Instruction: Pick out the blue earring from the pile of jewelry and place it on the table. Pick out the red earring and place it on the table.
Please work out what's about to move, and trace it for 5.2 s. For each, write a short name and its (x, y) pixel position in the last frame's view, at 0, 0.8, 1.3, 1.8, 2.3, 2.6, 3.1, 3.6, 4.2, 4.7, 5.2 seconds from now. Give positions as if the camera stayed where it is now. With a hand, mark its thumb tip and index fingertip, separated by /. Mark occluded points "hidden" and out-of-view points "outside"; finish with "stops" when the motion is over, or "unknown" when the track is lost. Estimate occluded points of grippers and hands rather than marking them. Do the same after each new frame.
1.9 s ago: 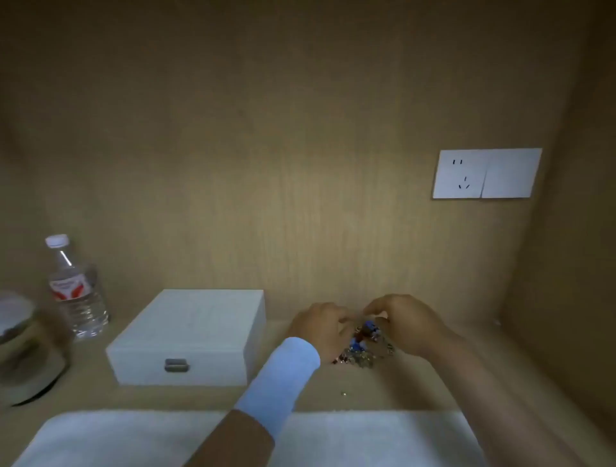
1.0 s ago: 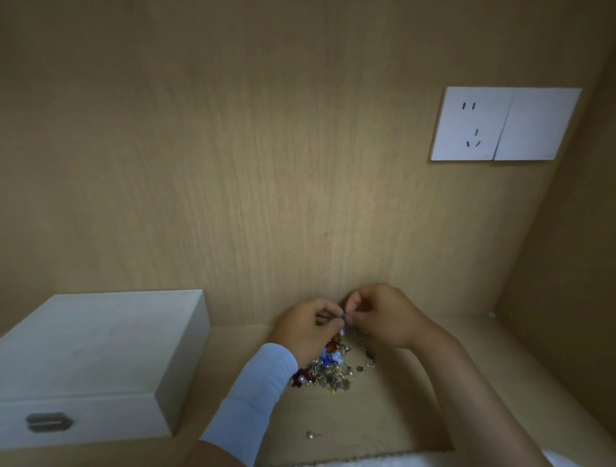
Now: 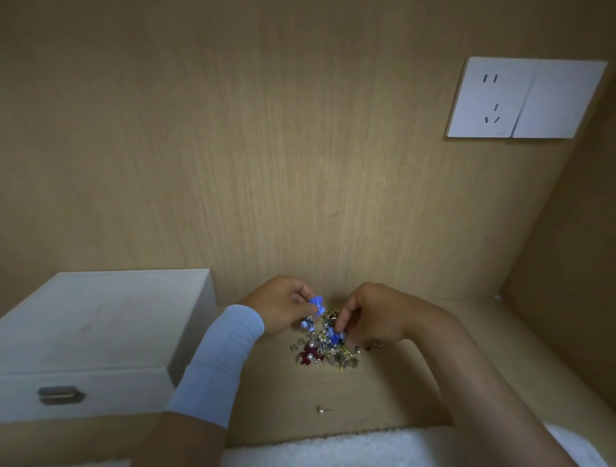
white jewelry box: (106, 345) (106, 345) (106, 345) (84, 342) (77, 344) (33, 344) (46, 343) stops
blue flower earring: (315, 309) (316, 293) (267, 319) (260, 323) (260, 323) (260, 323) (252, 316) (237, 314) (232, 317) (226, 318) (220, 319)
blue flower earring: (334, 336) (331, 303) (299, 313) (300, 319) (253, 312) (256, 310) (271, 313) (257, 325) (244, 318) (242, 316) (240, 315)
left hand: (317, 308)/(316, 306) (320, 294)/(324, 293) (268, 319)/(263, 322) (246, 296)/(264, 288) (183, 311)/(200, 270) (156, 305)/(177, 269) (243, 325)/(246, 322) (213, 314)/(223, 320) (209, 317)/(224, 315) (238, 302)/(246, 308) (308, 319)/(320, 319)
right hand: (349, 347)/(339, 336) (331, 282)/(332, 289) (303, 307)/(298, 301) (297, 314)/(294, 301) (258, 303)/(244, 300) (263, 298)/(248, 295) (272, 305)/(259, 297) (262, 302)/(251, 300) (247, 314)/(247, 314) (282, 290)/(272, 289) (342, 331)/(332, 329)

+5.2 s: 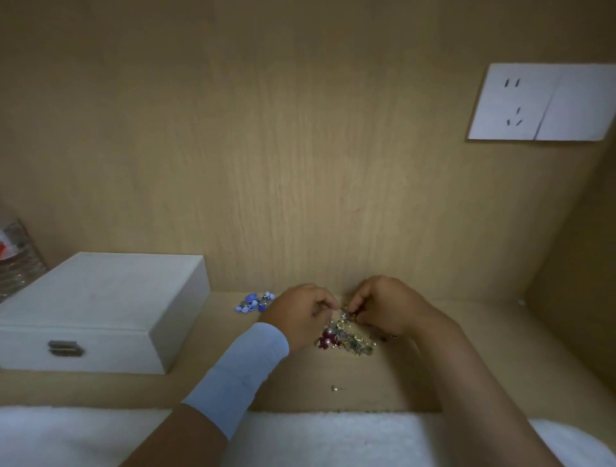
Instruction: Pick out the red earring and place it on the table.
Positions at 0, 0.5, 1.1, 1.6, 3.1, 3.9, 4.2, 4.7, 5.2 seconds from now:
amber bead earring: hidden (340, 294) (318, 275) (298, 297) (248, 321) stops
amber bead earring: hidden (370, 314) (349, 296) (331, 280) (255, 324) stops
red flower earring: (325, 342) (325, 342) (325, 342) (325, 342) (325, 342) (325, 342) (334, 342) (316, 328) (306, 316)
left hand: (328, 307)/(339, 308) (345, 306)/(349, 282) (320, 276)/(326, 278) (298, 304)/(303, 301) (239, 315)/(248, 311) (319, 330)/(322, 328) (335, 342)/(334, 337) (315, 322)/(317, 325) (308, 310)/(310, 313)
right hand: (360, 321)/(350, 318) (349, 296)/(346, 292) (358, 314)/(369, 312) (333, 277)/(324, 279) (265, 320)/(255, 323) (337, 328)/(331, 329) (338, 330)/(332, 332) (339, 332)/(326, 333) (334, 332)/(322, 330)

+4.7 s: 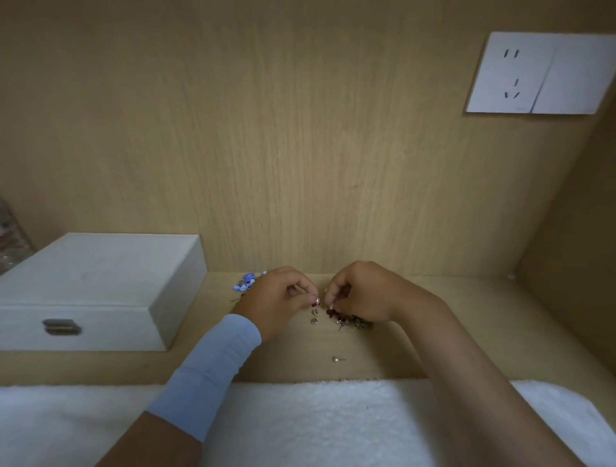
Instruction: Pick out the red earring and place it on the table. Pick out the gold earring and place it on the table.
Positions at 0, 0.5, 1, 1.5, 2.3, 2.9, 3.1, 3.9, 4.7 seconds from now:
red flower earring: (315, 303) (305, 292) (289, 283) (274, 274) hidden hidden hidden hidden hidden
red flower earring: (331, 312) (328, 307) (314, 271) (306, 279) (310, 278) hidden hidden hidden (306, 278)
small gold earring: hidden hidden hidden hidden hidden hidden hidden (364, 286) (308, 293)
left hand: (314, 297)/(316, 299) (307, 286)/(309, 288) (272, 257)/(272, 267) (280, 279)/(285, 270) (303, 266)/(304, 263) (332, 300)/(332, 299) (344, 296)/(346, 287) (347, 279)/(350, 277) (298, 290)/(298, 287)
right hand: (337, 306)/(325, 308) (333, 306)/(321, 305) (319, 273)/(311, 273) (317, 275)/(309, 274) (321, 272)/(310, 268) (349, 292)/(340, 287) (359, 285)/(355, 285) (368, 285)/(366, 283) (309, 285)/(310, 287)

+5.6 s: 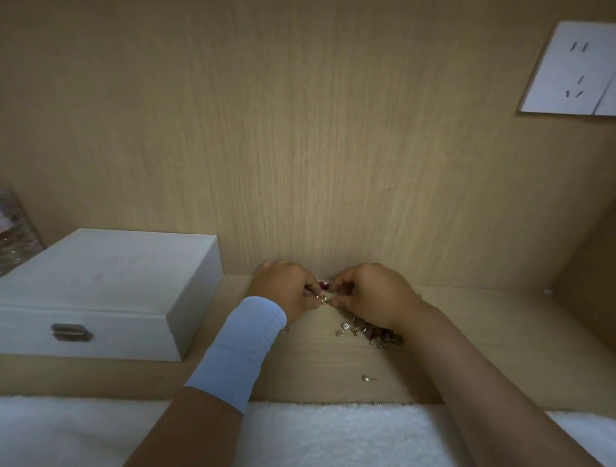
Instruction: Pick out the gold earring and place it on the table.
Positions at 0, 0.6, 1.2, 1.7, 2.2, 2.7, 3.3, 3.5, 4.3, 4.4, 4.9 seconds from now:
small stud earring: (339, 333) (339, 333) (337, 328) (310, 318) (311, 316) (315, 313) stops
small stud earring: (346, 325) (346, 325) (345, 323) (334, 320) (323, 316) stops
left hand: (323, 293)/(323, 284) (323, 290)/(320, 283) (342, 331)/(339, 329) (314, 316)/(313, 303) (315, 311)/(314, 306) (324, 298)/(324, 291) (371, 321)/(376, 322) (368, 295)/(371, 287) (346, 277)/(358, 273) (340, 274)/(352, 275) (345, 265)/(356, 273)
right hand: (330, 300)/(327, 289) (327, 301)/(329, 291) (344, 319)/(341, 319) (336, 317)/(329, 317) (324, 316)/(317, 309) (365, 285)/(361, 283) (377, 310)/(372, 310) (385, 289)/(380, 293) (378, 298)/(371, 291) (369, 314)/(369, 308) (383, 304)/(384, 299)

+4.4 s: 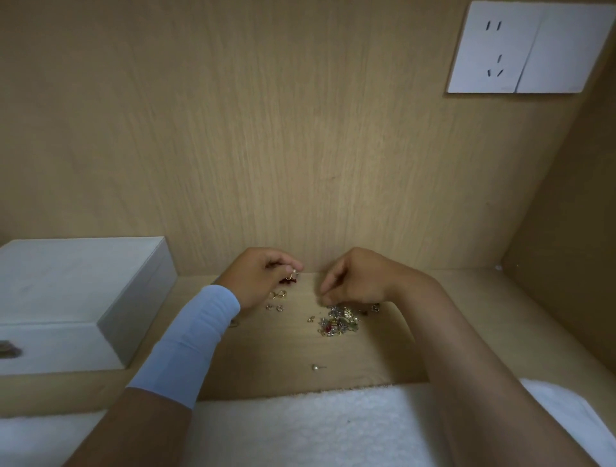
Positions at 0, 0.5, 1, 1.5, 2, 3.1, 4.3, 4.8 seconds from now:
silver earring: (294, 273) (299, 263) hidden hidden hidden hidden (199, 348) (198, 348)
left hand: (291, 266)/(303, 266) (294, 256)/(306, 264) (313, 275)/(321, 272) (308, 277)/(308, 277) (328, 274)/(337, 276) (312, 252)/(319, 250) (193, 346)/(203, 332) (209, 326)/(221, 307)
right hand: (322, 303)/(321, 297) (335, 292)/(335, 287) (369, 263)/(362, 264) (323, 326)/(318, 317) (379, 279)/(363, 272) (315, 263)/(313, 252) (211, 352)/(210, 348) (286, 316)/(271, 311)

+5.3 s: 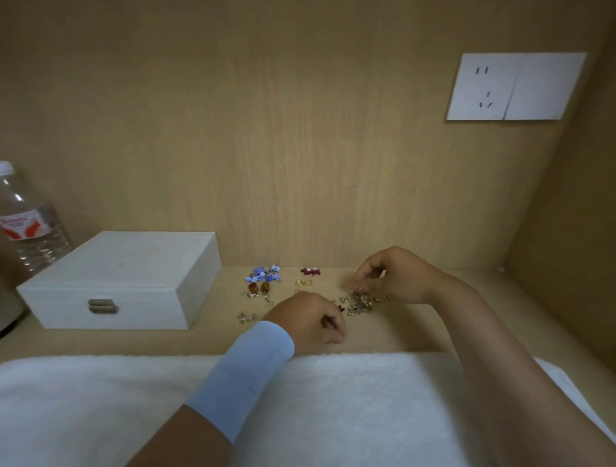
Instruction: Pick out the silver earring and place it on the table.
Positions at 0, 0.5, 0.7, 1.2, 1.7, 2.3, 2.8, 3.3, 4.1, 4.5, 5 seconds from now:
silver drop earring: hidden hidden hidden hidden hidden hidden hidden (367, 281) (367, 281) (362, 284) (351, 260)
left hand: (341, 336)/(345, 336) (338, 300)/(344, 307) (356, 298)/(358, 301) (333, 277)/(341, 279) (282, 298)/(285, 294) (291, 306)/(294, 294) (294, 296)/(292, 298) (347, 271)/(355, 269) (358, 257)/(361, 264) (363, 278)/(363, 281) (349, 253)/(352, 256)
right hand: (364, 288)/(357, 284) (385, 295)/(382, 292) (378, 301)/(371, 297) (371, 307)/(367, 303) (307, 298)/(305, 299) (301, 296)/(291, 294) (303, 297)/(295, 300) (387, 273)/(385, 274) (386, 280)/(380, 282) (392, 284)/(389, 287) (393, 288)/(395, 289)

